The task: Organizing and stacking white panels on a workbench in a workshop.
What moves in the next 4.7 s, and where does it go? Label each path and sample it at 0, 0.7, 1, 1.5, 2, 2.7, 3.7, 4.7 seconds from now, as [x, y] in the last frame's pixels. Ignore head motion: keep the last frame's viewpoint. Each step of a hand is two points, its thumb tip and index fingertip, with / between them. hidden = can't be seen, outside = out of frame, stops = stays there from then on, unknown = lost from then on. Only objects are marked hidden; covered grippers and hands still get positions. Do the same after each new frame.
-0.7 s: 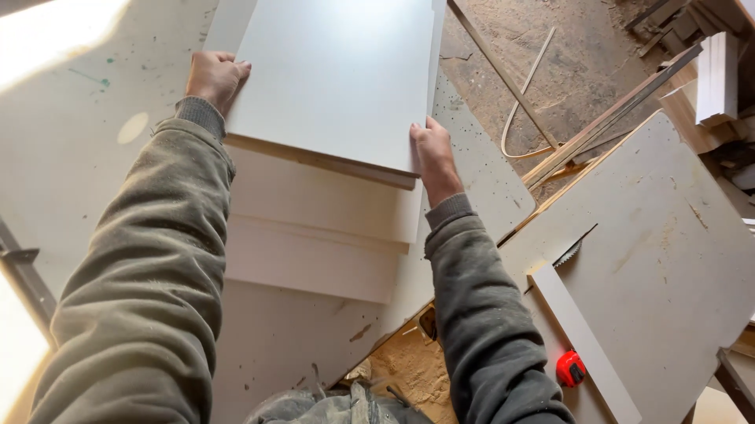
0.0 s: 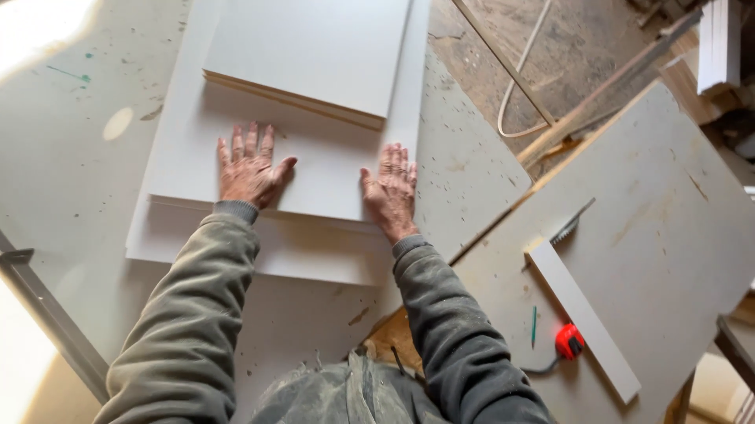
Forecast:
grey sliding saw table with metal fence: [236, 200] [247, 294] [239, 300] [211, 312] [255, 310] [347, 284] [473, 201] [533, 129]
narrow white wooden strip: [584, 320] [584, 320] [584, 320] [584, 320] [584, 320] [584, 320] [628, 363] [669, 369]
left hand: [292, 161]/[268, 128] outside outside outside outside/[256, 407] [354, 387]/[352, 346] [466, 299]/[456, 255] [537, 223]/[530, 198]
right hand: [365, 170]/[392, 144] [348, 298]/[368, 264] [369, 288]/[368, 263] [365, 278]/[368, 257] outside [360, 400]/[377, 374] [583, 341]/[607, 324] [493, 316]/[497, 308]

